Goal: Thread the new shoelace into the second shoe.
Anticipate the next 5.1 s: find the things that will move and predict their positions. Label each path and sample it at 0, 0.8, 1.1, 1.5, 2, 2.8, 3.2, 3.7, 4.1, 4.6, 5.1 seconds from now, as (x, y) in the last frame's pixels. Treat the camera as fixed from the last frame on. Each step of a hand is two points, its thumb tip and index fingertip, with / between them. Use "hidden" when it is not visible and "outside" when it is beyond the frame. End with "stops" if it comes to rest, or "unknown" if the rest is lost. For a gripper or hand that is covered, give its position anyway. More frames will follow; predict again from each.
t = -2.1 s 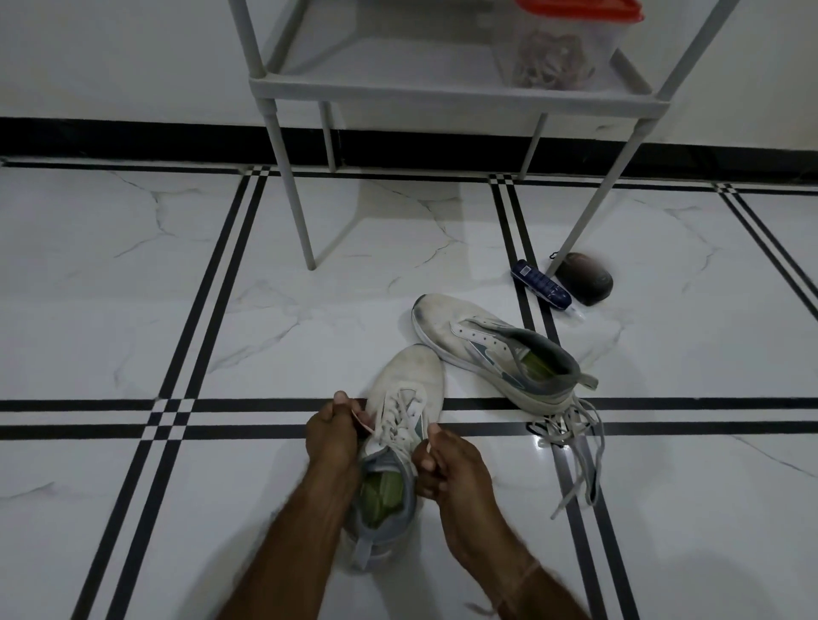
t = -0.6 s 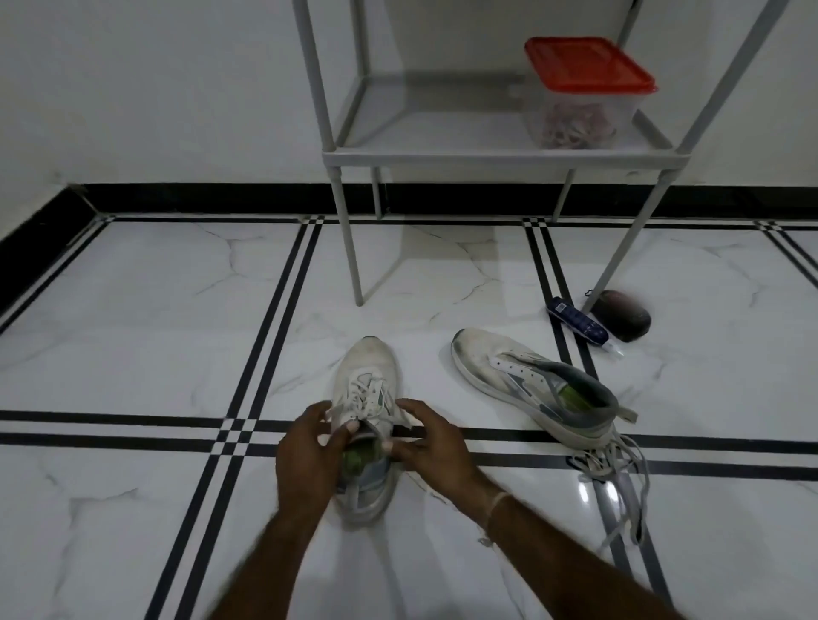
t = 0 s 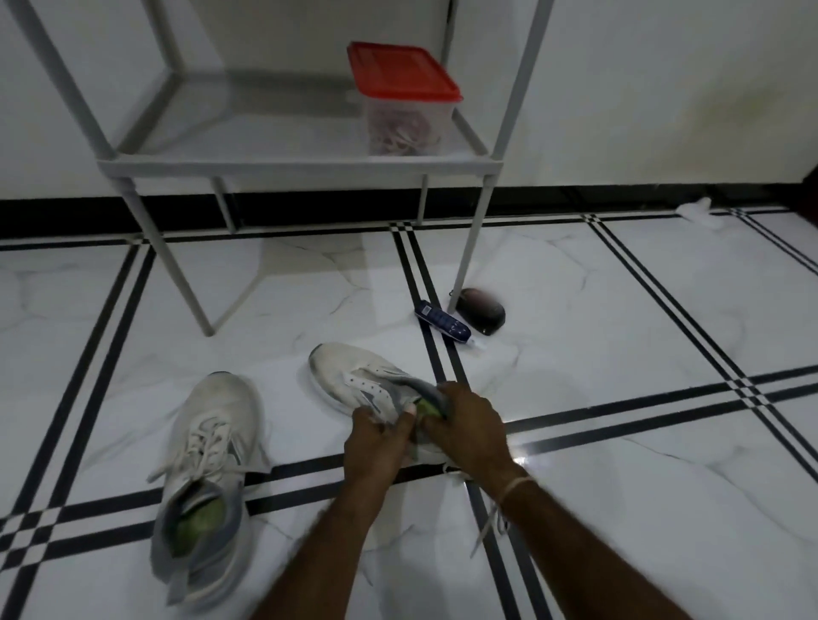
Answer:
white sneaker with green insole: (383, 394) (361, 438) (361, 438) (361, 438) (361, 438) (361, 438) (361, 438) (361, 469) (356, 536) stops
white flat shoelace: (491, 518) (468, 465) (506, 454) (481, 364) (463, 361) (401, 441) (393, 422) (400, 388) (410, 441) (406, 447) (406, 447)
left hand: (412, 404)/(388, 407) (445, 451)/(449, 424) (480, 437)/(484, 423) (388, 365)/(393, 399) (425, 359)/(450, 371) (388, 396)/(394, 395) (373, 391)/(368, 394) (362, 431)/(352, 430) (341, 487)/(348, 483) (341, 491)/(346, 487) (343, 479)/(351, 492)
right hand: (418, 411)/(430, 396) (454, 460)/(449, 447) (480, 401)/(479, 412) (535, 349)/(526, 360) (469, 356)/(462, 319) (414, 387)/(412, 364) (383, 409)/(383, 401) (371, 435)/(369, 441) (371, 489)/(369, 498) (360, 493)/(362, 498) (361, 478)/(359, 485)

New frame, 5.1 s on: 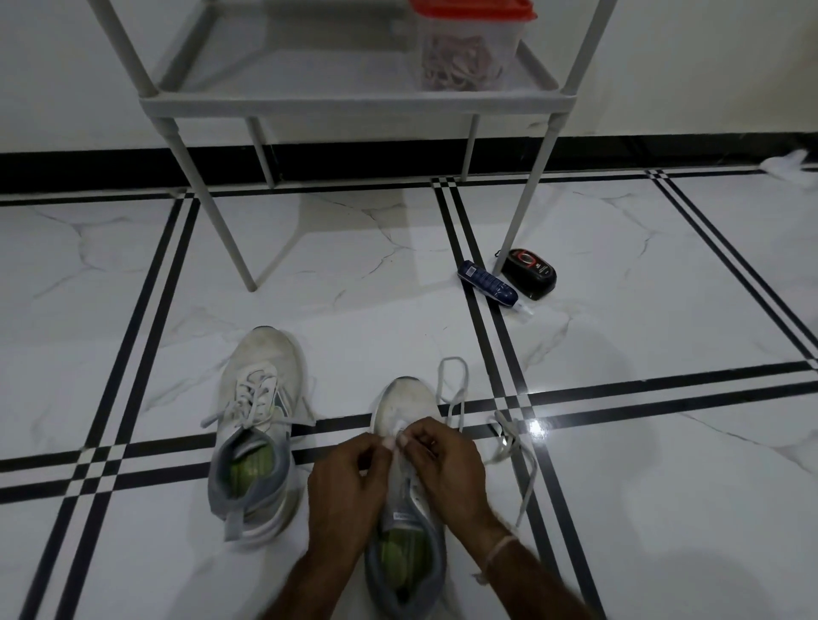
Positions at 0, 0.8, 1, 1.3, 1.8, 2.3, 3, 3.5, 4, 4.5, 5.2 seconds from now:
white flat shoelace: (460, 409) (500, 440) (502, 442) (361, 421) (359, 414) (354, 424) (435, 391) (429, 395) (393, 418) (387, 414) (363, 402)
left hand: (387, 437)/(394, 450) (391, 431)/(377, 426) (385, 425)/(378, 446) (340, 401)/(350, 405) (347, 395)/(350, 405) (342, 396)/(349, 419) (397, 397)/(406, 416) (339, 394)/(348, 378) (316, 427)/(344, 377) (376, 397)/(370, 400) (408, 423)/(413, 429)
right hand: (404, 437)/(402, 444) (401, 442)/(397, 439) (401, 442)/(398, 440) (401, 439)/(401, 440) (401, 440)/(400, 440) (400, 438)/(401, 441) (467, 389)/(461, 389) (471, 382)/(458, 385) (441, 400)/(436, 399) (437, 410)/(419, 411) (418, 414)/(425, 414)

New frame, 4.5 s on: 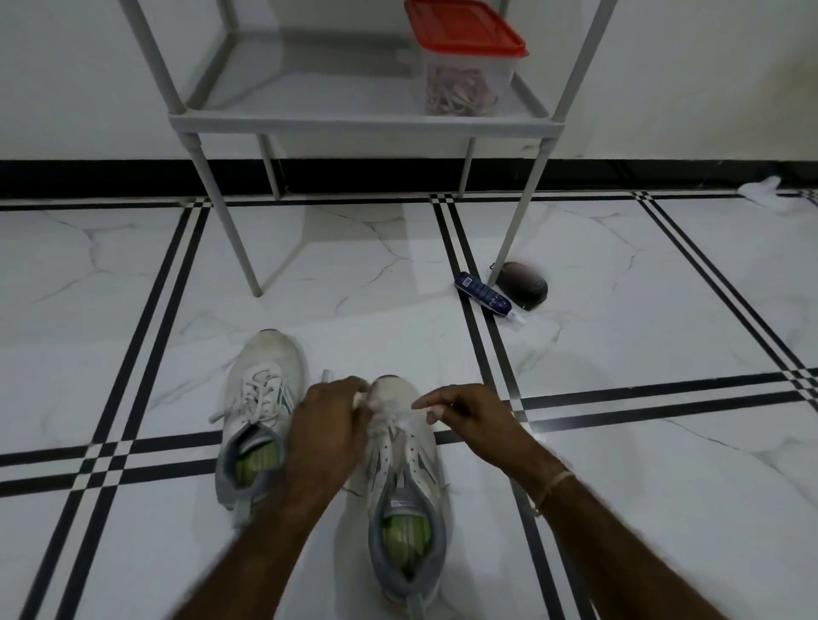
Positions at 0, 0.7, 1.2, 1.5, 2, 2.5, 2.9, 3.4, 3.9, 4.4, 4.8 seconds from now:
white flat shoelace: (387, 412) (364, 400) (347, 401) (342, 406) (347, 407) (354, 408) (356, 407) (422, 427) (427, 422) (445, 413) (413, 443)
left hand: (377, 395)/(371, 399) (407, 421)/(412, 426) (400, 427)/(402, 436) (404, 434)/(402, 437) (407, 439)/(395, 436) (406, 439)/(400, 439) (403, 437)/(400, 441) (404, 449)/(398, 444) (405, 453)/(396, 429) (407, 457)/(360, 423) (399, 462)/(378, 438)
right hand: (434, 408)/(418, 409) (416, 412)/(423, 412) (392, 443)/(413, 432) (421, 449)/(422, 439) (432, 452)/(418, 441) (425, 446)/(415, 437) (425, 448)/(419, 440) (532, 374)/(536, 373) (465, 385)/(468, 399) (492, 375)/(476, 380) (407, 444)/(419, 442)

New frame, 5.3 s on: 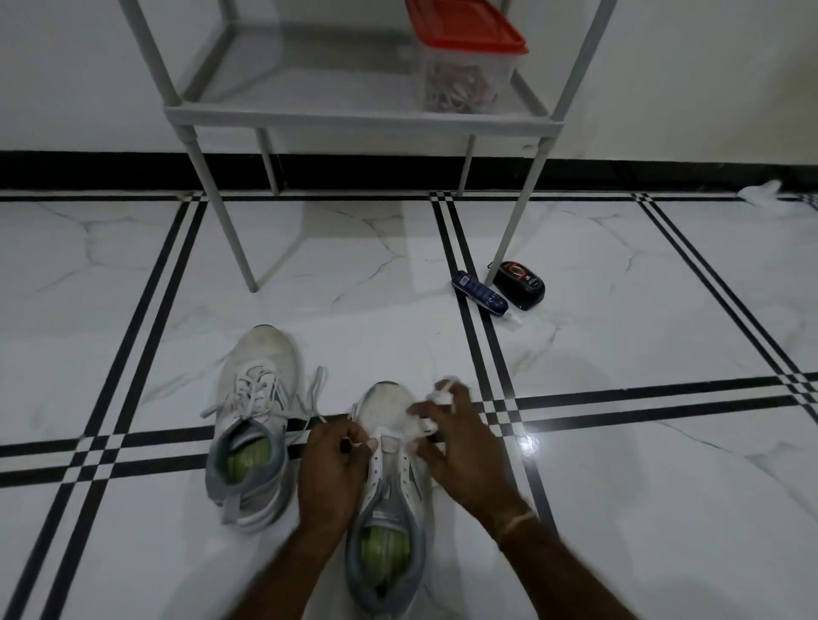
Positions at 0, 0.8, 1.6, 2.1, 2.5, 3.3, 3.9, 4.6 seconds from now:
white sneaker with green insole: (387, 499) (396, 478) (390, 473) stops
white flat shoelace: (409, 432) (435, 388) (424, 385) (447, 288) (455, 183) (406, 239) (414, 323) (382, 359)
left hand: (372, 440)/(364, 446) (387, 429)/(373, 443) (365, 314)/(391, 325) (389, 87)/(425, 118) outside (419, 13)/(447, 53) (408, 290)/(437, 314) (397, 426)/(391, 423)
right hand: (407, 439)/(410, 411) (411, 427)/(416, 432) (439, 307)/(421, 319) (490, 89)/(462, 95) outside outside (422, 240)/(402, 251) (408, 409)/(411, 403)

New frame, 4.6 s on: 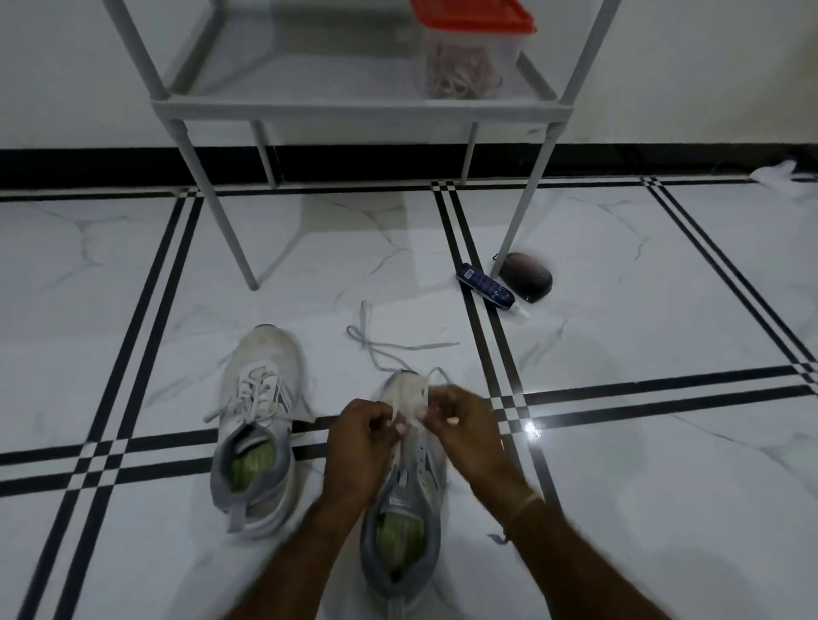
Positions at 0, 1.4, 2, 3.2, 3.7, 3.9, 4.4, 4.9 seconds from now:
white flat shoelace: (387, 358) (384, 398) (439, 368) outside (449, 41) (449, 65) (423, 245) (407, 311)
left hand: (404, 426)/(398, 423) (342, 382)/(358, 399) (381, 269)/(405, 284) unknown
right hand: (415, 409)/(418, 403) (443, 400)/(435, 421) (466, 278)/(441, 291) outside outside outside (430, 128)/(408, 145) (403, 331)/(395, 340)

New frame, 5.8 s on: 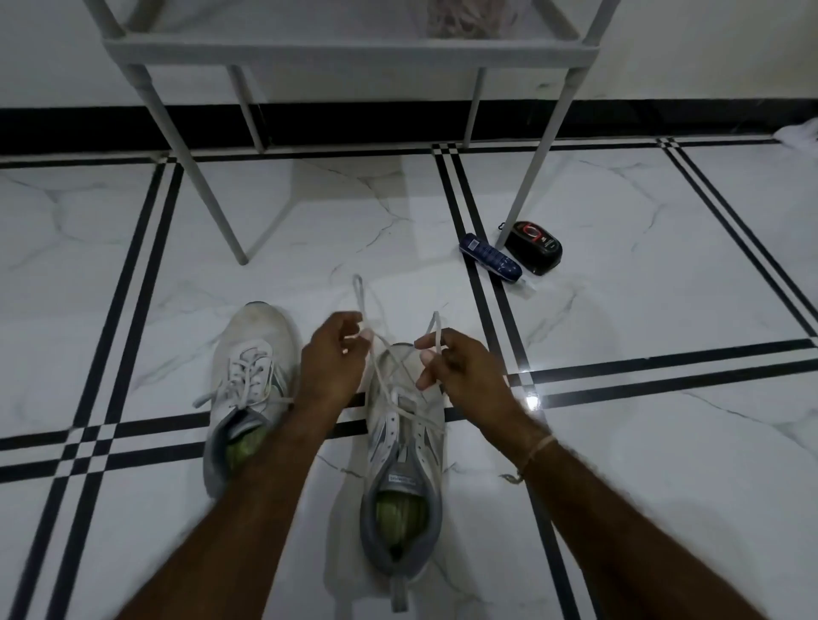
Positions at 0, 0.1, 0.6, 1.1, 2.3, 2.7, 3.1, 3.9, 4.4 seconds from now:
white flat shoelace: (391, 362) (385, 356) (381, 361) (402, 347) (408, 370) (368, 377) (374, 384) (374, 381) (362, 377)
left hand: (369, 329)/(360, 314) (397, 376)/(382, 354) (350, 361)/(336, 344) (379, 315)/(380, 343) (390, 365)/(394, 369) (391, 399)/(396, 417) (395, 428)/(388, 423) (387, 413)/(390, 426) (334, 354)/(336, 366)
right hand: (427, 351)/(420, 351) (426, 361)/(422, 366) (439, 350)/(423, 356) (448, 360)/(448, 360) (412, 377)/(403, 347) (399, 406)/(394, 408) (411, 416)/(408, 424) (401, 419)/(399, 422) (398, 434)/(427, 384)

